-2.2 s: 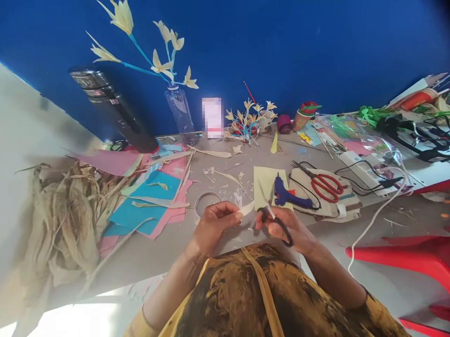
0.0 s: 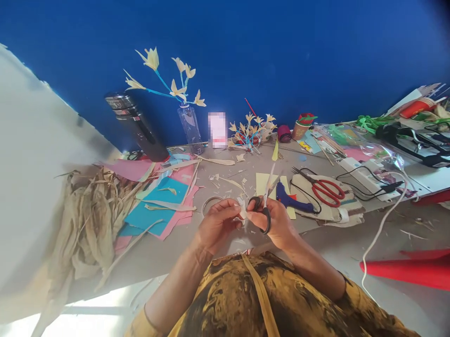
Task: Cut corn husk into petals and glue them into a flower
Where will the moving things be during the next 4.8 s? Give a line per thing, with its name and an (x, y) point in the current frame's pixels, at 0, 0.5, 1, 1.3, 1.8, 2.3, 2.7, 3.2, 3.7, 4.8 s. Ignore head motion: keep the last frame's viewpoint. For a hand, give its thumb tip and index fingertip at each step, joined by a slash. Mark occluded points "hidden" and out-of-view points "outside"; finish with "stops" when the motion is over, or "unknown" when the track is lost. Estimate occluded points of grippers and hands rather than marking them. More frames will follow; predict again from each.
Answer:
black-handled scissors: (264, 201) (250, 227) (248, 228) (248, 227) (250, 222) (252, 218) (251, 219) (250, 220) (251, 219) (275, 201)
small corn husk petal: (243, 212) (236, 205) (234, 205) (233, 204) (237, 197) (240, 200) (240, 199) (241, 202) (242, 202) (256, 215)
left hand: (243, 208)/(239, 212) (236, 200)/(231, 206) (234, 200)/(230, 205) (235, 199)/(229, 204) (236, 197)/(230, 199) (243, 205)/(242, 210) (243, 205)/(241, 213) (243, 208)/(240, 218) (245, 207)/(241, 217) (259, 217)/(249, 224)
right hand: (247, 215)/(248, 213) (241, 244)/(249, 248) (239, 246)/(253, 251) (239, 245)/(255, 252) (247, 234)/(249, 247) (247, 228)/(252, 241) (246, 229)/(251, 242) (244, 231)/(251, 244) (242, 232)/(255, 244) (259, 210)/(262, 210)

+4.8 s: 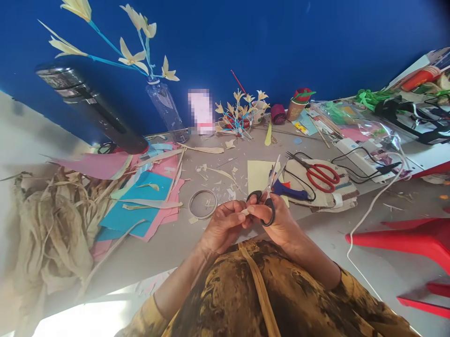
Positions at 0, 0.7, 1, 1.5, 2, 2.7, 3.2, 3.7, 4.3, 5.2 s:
black-handled scissors: (266, 196) (267, 194) (265, 197) (262, 201) (270, 200) (270, 197) (258, 215) (259, 215) (260, 215) (241, 219)
left hand: (247, 216)/(237, 223) (239, 210)/(243, 209) (237, 208)/(237, 216) (227, 212)/(227, 219) (235, 217)/(232, 222) (227, 176)/(221, 180) (229, 140)/(221, 139) (220, 138)/(218, 139) (271, 224)/(272, 214) (248, 221)/(254, 213)
right hand: (248, 208)/(252, 205) (247, 201)/(251, 205) (247, 205)/(251, 210) (243, 210)/(249, 207) (247, 210)/(252, 207) (247, 206)/(249, 206) (251, 224)/(252, 224) unknown

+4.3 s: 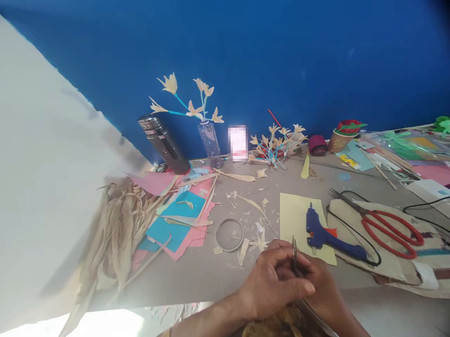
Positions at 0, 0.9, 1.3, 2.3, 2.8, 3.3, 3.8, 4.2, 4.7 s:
black-handled scissors: (297, 267) (272, 265) (271, 267) (295, 261) (264, 257) (252, 250) (250, 257) stops
long pale corn husk: (239, 176) (239, 176) (239, 176) (243, 178) (243, 183) (242, 189) (242, 191) (247, 192) (242, 207)
left hand: (312, 286)/(315, 271) (281, 271)/(289, 262) (279, 268)/(286, 262) (233, 177)/(238, 182) (235, 193)/(234, 196) (230, 203)/(231, 206) (232, 204)/(233, 210) (238, 207)/(235, 204) (244, 206)/(235, 213)
right hand: (286, 271)/(282, 271) (280, 273)/(263, 265) (279, 273)/(266, 264) (278, 266)/(282, 266) (274, 261)/(269, 252) (277, 253)/(270, 249) (242, 196)/(247, 204) (242, 204)/(249, 212) (242, 199)/(249, 210)

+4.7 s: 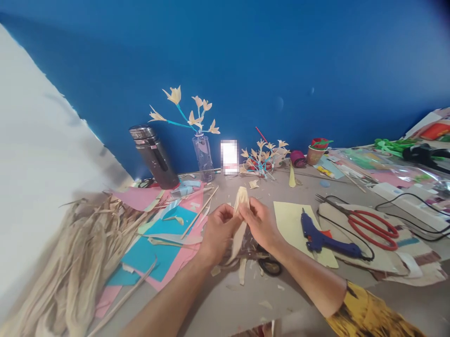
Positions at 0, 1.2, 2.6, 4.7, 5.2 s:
long pale corn husk: (240, 215) (240, 206) (238, 205) (249, 204) (234, 199)
left hand: (244, 212)/(235, 221) (238, 212)/(238, 229) (236, 212)/(233, 228) (231, 221)/(228, 226) (234, 212)/(230, 224)
right hand: (241, 205)/(249, 217) (244, 208)/(250, 220) (240, 214)/(245, 223) (272, 187)/(274, 196) (256, 208)/(259, 205)

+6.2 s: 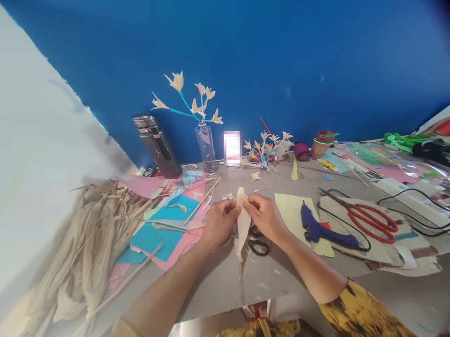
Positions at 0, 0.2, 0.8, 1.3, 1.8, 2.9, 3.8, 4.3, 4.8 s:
black-handled scissors: (254, 243) (254, 243) (254, 243) (254, 243) (254, 243) (254, 243) (254, 243) (266, 231) (255, 231)
long pale corn husk: (243, 223) (242, 223) (239, 214) (243, 213) (246, 206) (247, 198) (239, 216) (230, 210) (237, 222)
left hand: (238, 208)/(236, 217) (238, 205)/(237, 210) (241, 206)/(239, 217) (240, 204)/(238, 205) (240, 204)/(236, 210) (238, 200)/(236, 207) (239, 202)/(234, 204) (233, 195)/(226, 205) (242, 200)/(234, 208)
right hand: (244, 204)/(250, 213) (246, 202)/(250, 210) (247, 199)/(250, 206) (247, 202)/(254, 210) (252, 197)/(257, 204) (241, 206)/(245, 206) (260, 219)/(254, 216) (267, 239)/(269, 242) (251, 236)/(256, 247)

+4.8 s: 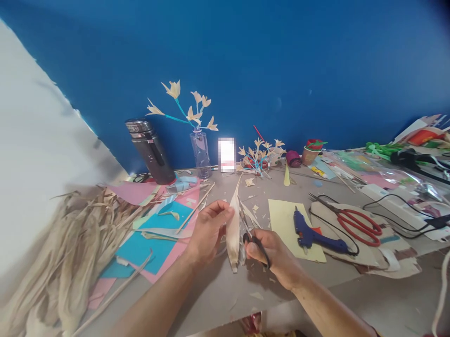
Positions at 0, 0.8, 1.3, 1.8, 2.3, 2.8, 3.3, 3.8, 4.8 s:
black-handled scissors: (251, 240) (254, 244) (267, 239) (284, 227) (300, 220) (293, 240) (302, 234) (318, 238) (292, 211)
long pale corn husk: (233, 229) (231, 232) (234, 239) (240, 247) (251, 219) (252, 228) (257, 236) (267, 233) (253, 214)
left hand: (237, 208)/(229, 216) (240, 211)/(231, 217) (247, 219)/(239, 227) (255, 231)/(247, 238) (235, 212)/(230, 228) (271, 238)/(265, 244) (275, 247)/(267, 259) (288, 244)/(285, 250) (270, 226)/(267, 231)
right hand: (246, 244)/(252, 255) (248, 251)/(260, 268) (270, 244)/(256, 259) (273, 237)/(267, 238) (277, 222)/(281, 221) (268, 243)/(275, 237) (283, 250)/(279, 245) (289, 253)/(286, 245) (271, 229)/(272, 225)

